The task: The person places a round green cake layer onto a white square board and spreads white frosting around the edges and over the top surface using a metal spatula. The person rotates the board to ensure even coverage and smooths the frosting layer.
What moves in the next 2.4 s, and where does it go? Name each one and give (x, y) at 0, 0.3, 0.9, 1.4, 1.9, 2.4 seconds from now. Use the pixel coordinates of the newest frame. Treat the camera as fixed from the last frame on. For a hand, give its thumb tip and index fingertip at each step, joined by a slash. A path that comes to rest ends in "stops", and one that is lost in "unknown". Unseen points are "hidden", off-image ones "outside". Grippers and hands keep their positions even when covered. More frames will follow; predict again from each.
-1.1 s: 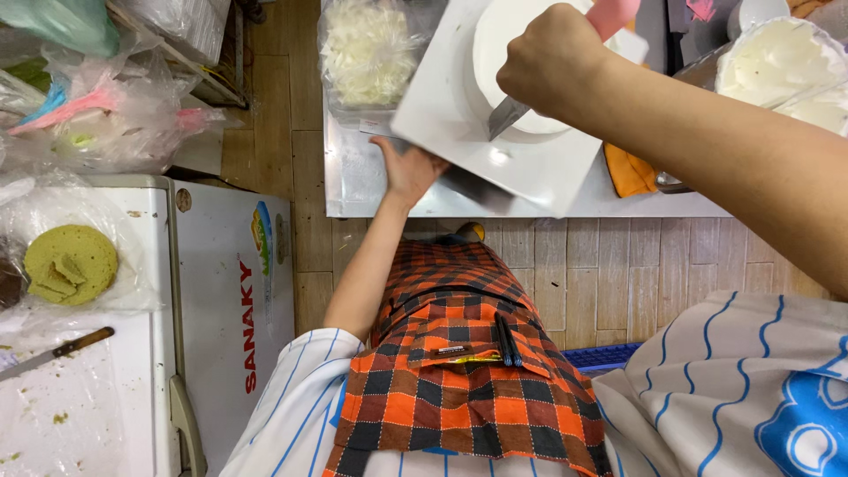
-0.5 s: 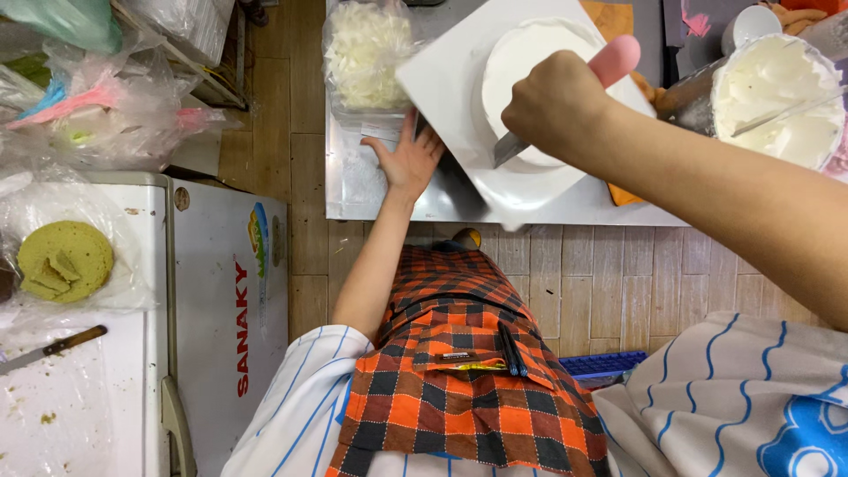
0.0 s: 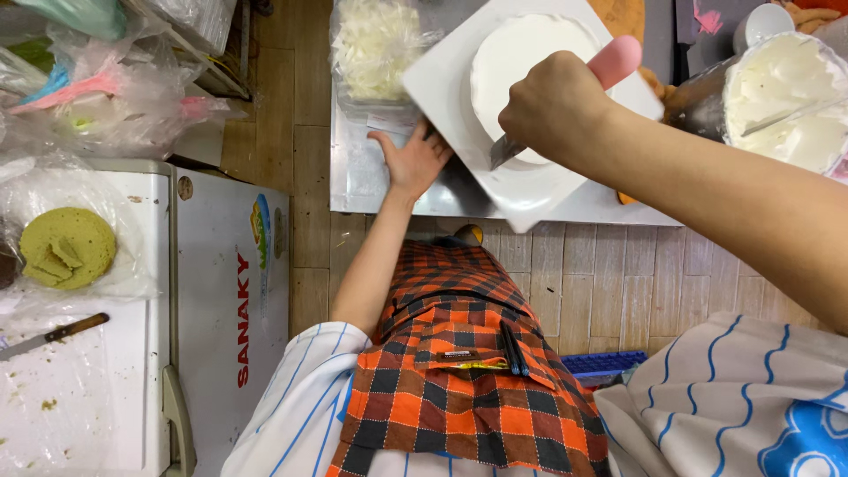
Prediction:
white frosted cake on white square board: (530, 98) (523, 89) (533, 76) (535, 99) (539, 97) (531, 93)
metal spatula with pink handle: (559, 103) (561, 97) (581, 88) (653, 176) (770, 217) (661, 242)
left hand: (364, 135)/(434, 112) (407, 145)/(461, 141) (383, 132)/(444, 127) (396, 154)/(460, 156) (390, 128)/(442, 126) (406, 138)/(461, 145)
right hand: (557, 126)/(561, 132) (553, 116)/(558, 120) (578, 109)/(581, 111) (631, 195)/(626, 187) (737, 247)/(766, 229) (631, 283)/(656, 263)

